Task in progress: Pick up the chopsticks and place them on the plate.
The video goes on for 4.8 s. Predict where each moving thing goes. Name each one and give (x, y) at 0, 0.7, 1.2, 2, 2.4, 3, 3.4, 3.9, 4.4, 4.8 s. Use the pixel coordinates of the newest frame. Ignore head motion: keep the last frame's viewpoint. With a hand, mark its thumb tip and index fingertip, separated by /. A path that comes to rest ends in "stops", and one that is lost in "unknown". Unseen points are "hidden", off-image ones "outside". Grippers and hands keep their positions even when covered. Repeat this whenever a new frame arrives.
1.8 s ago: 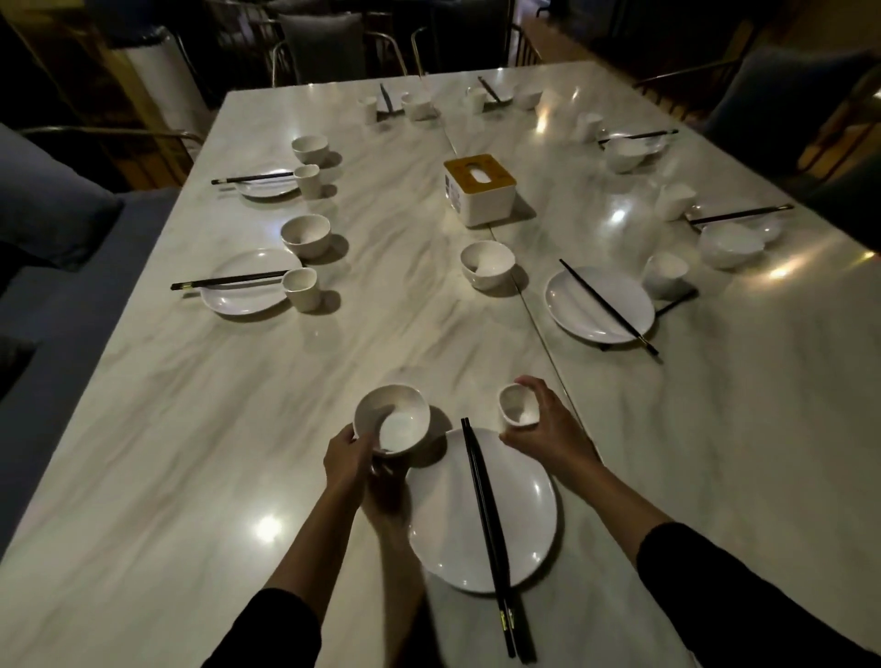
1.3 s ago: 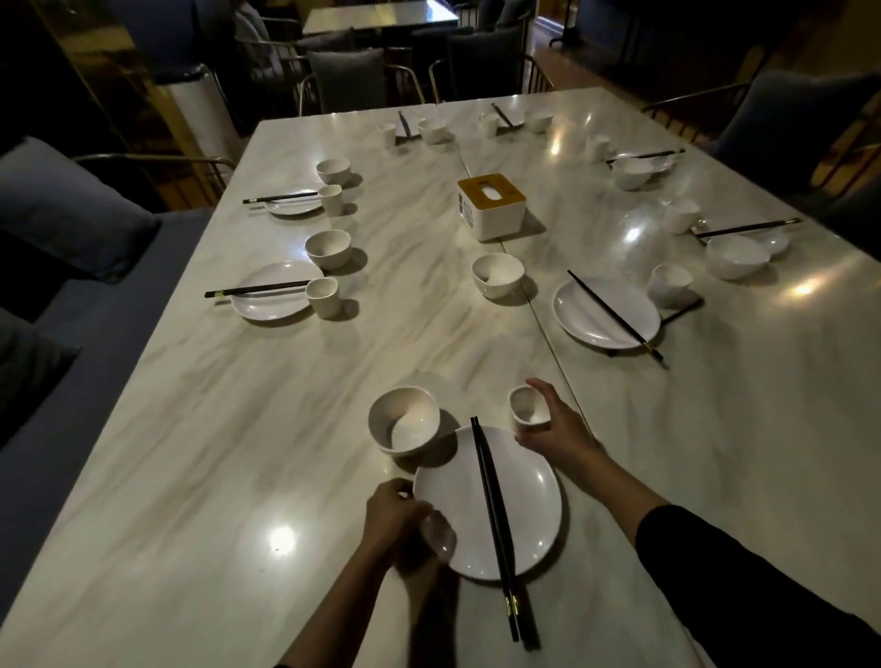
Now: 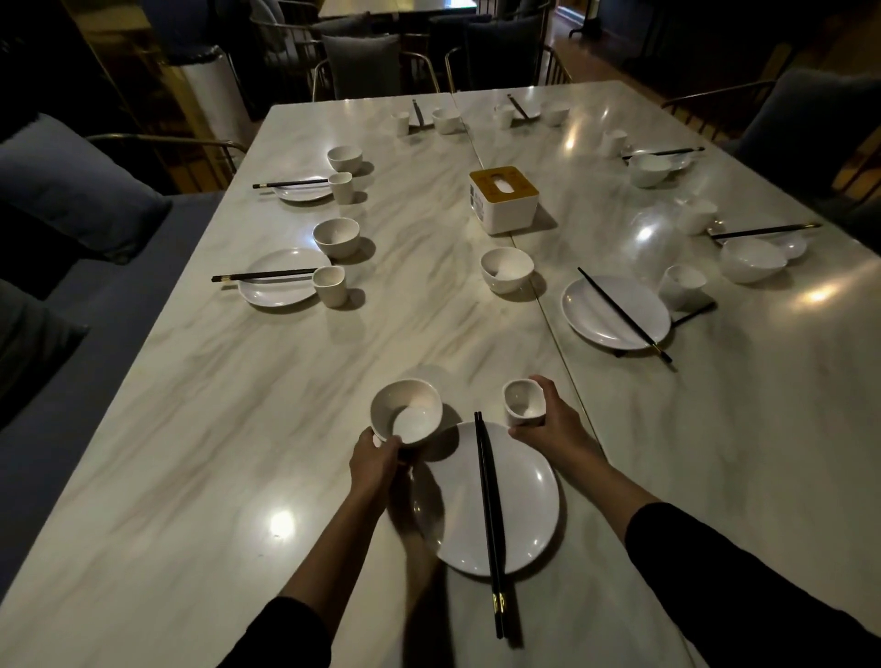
pair of black chopsticks: (490, 516) (490, 516) (489, 508) (469, 485) stops
black chopstick with gold band: (624, 314) (624, 314) (624, 314) (624, 314) (624, 314) (639, 306) (639, 307) (623, 311) (616, 310) (624, 309)
black chopstick with gold band: (672, 325) (672, 325) (672, 325) (672, 325) (672, 325) (706, 309) (721, 339) (741, 360) (682, 330) (648, 294)
left hand: (403, 442)/(393, 431) (411, 472)/(394, 460) (489, 516)/(484, 491) (479, 518)/(463, 483) (561, 450)/(574, 431) (659, 321)/(645, 310) (662, 323)/(656, 320) (624, 325)/(622, 319) (623, 324)/(596, 307) (621, 316)/(614, 318)
right hand: (507, 435)/(528, 384) (535, 448)/(571, 402) (492, 500)/(489, 479) (508, 496)/(503, 477) (638, 422)/(629, 413) (690, 333)/(679, 319) (709, 327)/(711, 332) (730, 368)/(728, 372) (670, 349)/(670, 353) (634, 309)/(635, 313)

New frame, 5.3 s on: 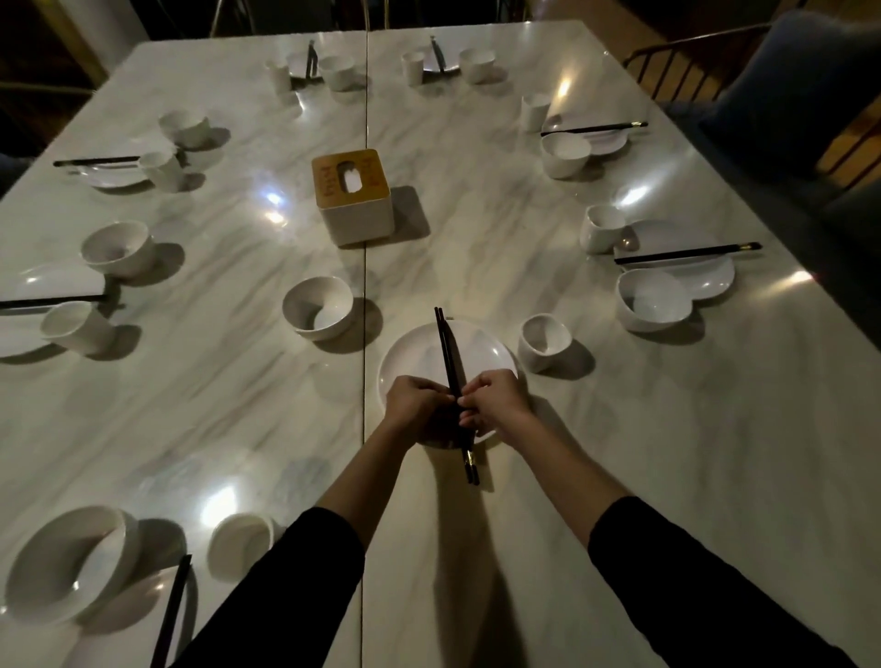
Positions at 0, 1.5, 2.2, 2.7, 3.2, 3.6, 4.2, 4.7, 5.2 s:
black chopstick with gold band: (453, 393) (454, 402) (529, 593) stops
black chopstick with gold band: (458, 393) (459, 402) (536, 593) stops
round white plate: (447, 380) (447, 380) (481, 456) (525, 562) (526, 570) stops
small white bowl: (318, 307) (318, 307) (318, 307) (318, 307) (318, 307) (318, 307) (330, 315) (400, 432) (423, 492)
small white cup: (544, 342) (544, 342) (544, 342) (544, 342) (544, 342) (544, 342) (549, 347) (592, 448) (601, 476)
left hand: (448, 398)/(450, 397) (444, 400)/(443, 401) (411, 482)/(406, 450) (448, 618)/(445, 567) (453, 631)/(447, 578) (386, 422)/(358, 409) (342, 318)/(315, 339) (408, 454)/(382, 453) (428, 533)/(413, 521)
right hand: (469, 401)/(465, 397) (473, 394)/(475, 395) (555, 487)/(555, 483) (616, 622)/(619, 613) (621, 630)/(620, 611) (564, 431)/(598, 411) (543, 369)/(550, 321) (594, 487)/(577, 425) (598, 513)/(581, 446)

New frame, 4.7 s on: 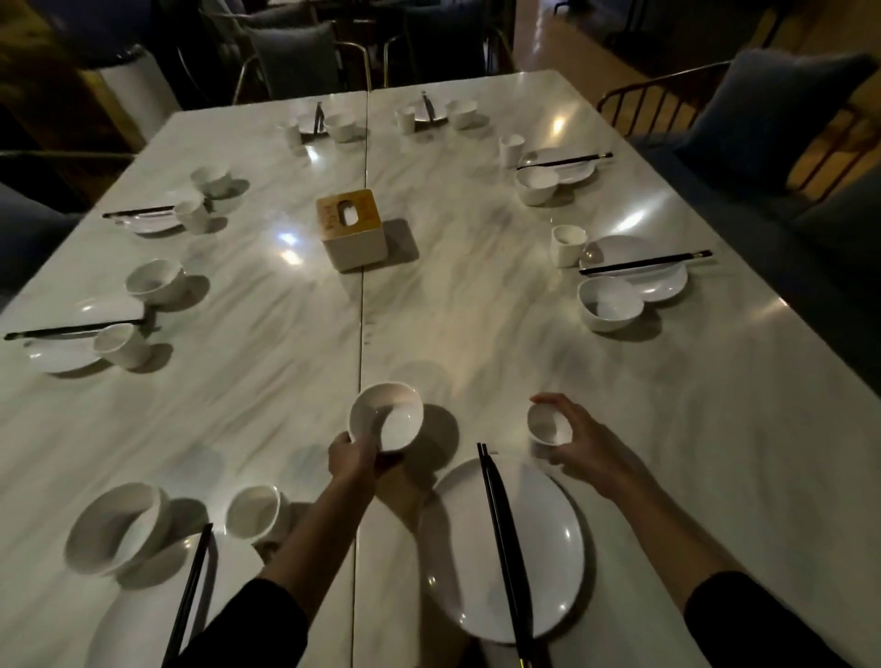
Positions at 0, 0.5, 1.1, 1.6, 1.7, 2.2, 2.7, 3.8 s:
black chopstick with gold band: (509, 556) (509, 556) (509, 556) (509, 556) (509, 556) (509, 556) (509, 556) (515, 573)
small white bowl: (385, 417) (404, 463) (403, 466) (403, 465) (403, 464) (405, 472) (404, 481) (404, 481)
small white cup: (549, 426) (555, 447) (560, 456) (559, 458) (561, 457) (560, 457) (562, 464) (562, 464)
left hand: (392, 435)/(372, 438) (408, 498)/(396, 491) (432, 553)/(434, 532) (407, 505)/(389, 503) (399, 495)/(374, 484) (402, 511)/(385, 500) (480, 590)/(482, 584) (521, 612)/(502, 563)
right hand: (551, 458)/(535, 405) (554, 479)/(537, 422) (568, 493)/(540, 433) (550, 499)/(551, 418) (547, 496)/(557, 416) (558, 493)/(556, 431) (555, 568)/(553, 537) (525, 607)/(517, 568)

